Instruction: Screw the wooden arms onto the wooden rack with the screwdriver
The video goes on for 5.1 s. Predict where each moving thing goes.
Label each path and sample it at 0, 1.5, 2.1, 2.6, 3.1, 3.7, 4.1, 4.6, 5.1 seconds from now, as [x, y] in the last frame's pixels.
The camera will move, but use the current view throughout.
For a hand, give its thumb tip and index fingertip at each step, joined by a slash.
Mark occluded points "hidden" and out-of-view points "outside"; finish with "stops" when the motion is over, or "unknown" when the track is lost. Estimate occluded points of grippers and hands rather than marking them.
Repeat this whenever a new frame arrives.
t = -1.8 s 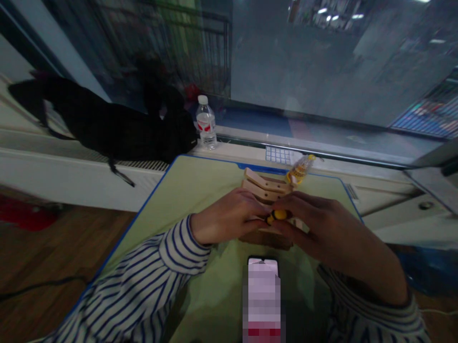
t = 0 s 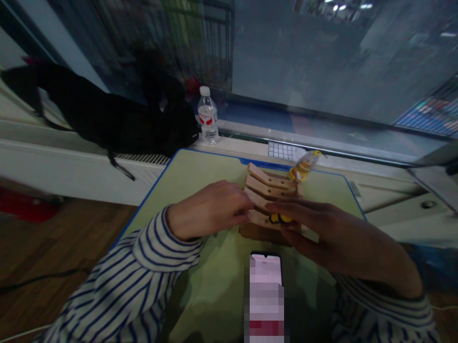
yellow and black screwdriver: [280, 218] [273, 210] [279, 208] [279, 212] [274, 211] [280, 208] [279, 205] [277, 213] [279, 212]
right hand: [285, 233]/[260, 208] [273, 222]/[254, 205] [279, 217]/[271, 199] [270, 222]/[271, 209] [276, 221]/[262, 210] [274, 217]/[273, 204] [272, 215]/[269, 197] [282, 220]/[263, 201] [282, 217]/[269, 201]

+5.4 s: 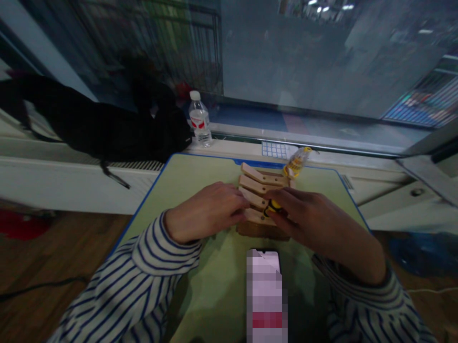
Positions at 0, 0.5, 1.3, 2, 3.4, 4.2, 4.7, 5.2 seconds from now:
left hand: [247, 215]/[244, 217] [247, 216]/[241, 218] [275, 222]/[269, 215] [278, 218]/[270, 213] [275, 219]/[269, 219] [277, 220]/[275, 221] [273, 219]/[272, 219] [272, 216]/[275, 222]
right hand: [273, 214]/[264, 201] [272, 214]/[263, 201] [269, 216]/[263, 199] [281, 211]/[269, 198] [276, 215]/[270, 207] [273, 215]/[276, 207] [279, 218]/[265, 204] [275, 215]/[269, 207]

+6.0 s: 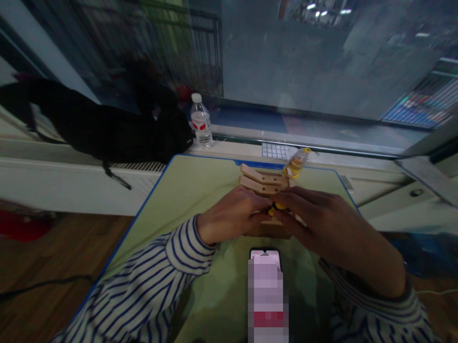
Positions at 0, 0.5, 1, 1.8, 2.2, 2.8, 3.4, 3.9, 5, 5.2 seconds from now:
left hand: [274, 217]/[269, 219] [277, 220]/[278, 223] [278, 220]/[277, 217] [272, 219]/[277, 223] [280, 221]/[276, 219] [276, 219]/[279, 220] [282, 223]/[278, 221] [277, 221]/[273, 221] [277, 220]/[271, 220] [273, 219]/[271, 221]

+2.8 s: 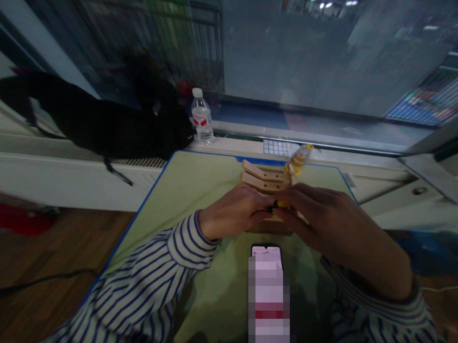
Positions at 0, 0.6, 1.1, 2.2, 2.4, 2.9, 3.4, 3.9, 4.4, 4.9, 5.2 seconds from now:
left hand: [278, 216]/[281, 217] [284, 219]/[280, 218] [279, 217]/[275, 218] [279, 217]/[273, 217] [275, 216]/[272, 218] [274, 213]/[274, 219] [278, 216]/[273, 215] [275, 215]/[272, 217] [278, 216]/[274, 217] [276, 216]/[270, 214] [271, 214]/[270, 213]

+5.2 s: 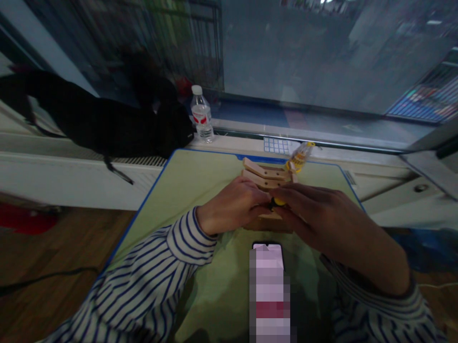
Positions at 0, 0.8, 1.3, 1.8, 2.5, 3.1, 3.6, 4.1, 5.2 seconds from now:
left hand: [272, 212]/[271, 211] [277, 213]/[272, 214] [275, 213]/[270, 212] [276, 211]/[273, 213] [276, 216]/[272, 213] [274, 212]/[274, 209] [273, 211]/[273, 211] [271, 211]/[271, 212] [245, 207]/[252, 200]
right hand: [282, 209]/[274, 204] [280, 210]/[281, 207] [282, 211]/[272, 194] [283, 208]/[277, 202] [280, 209]/[280, 203] [284, 208]/[271, 194] [281, 207]/[278, 204] [278, 207]/[273, 201] unknown

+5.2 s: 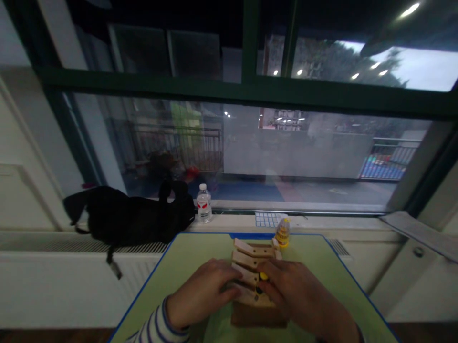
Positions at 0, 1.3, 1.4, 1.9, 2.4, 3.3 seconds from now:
left hand: [238, 294]/[244, 285] [234, 307]/[239, 296] [235, 306]/[240, 295] [235, 306]/[239, 297] [235, 306]/[240, 297] [235, 303]/[234, 303]

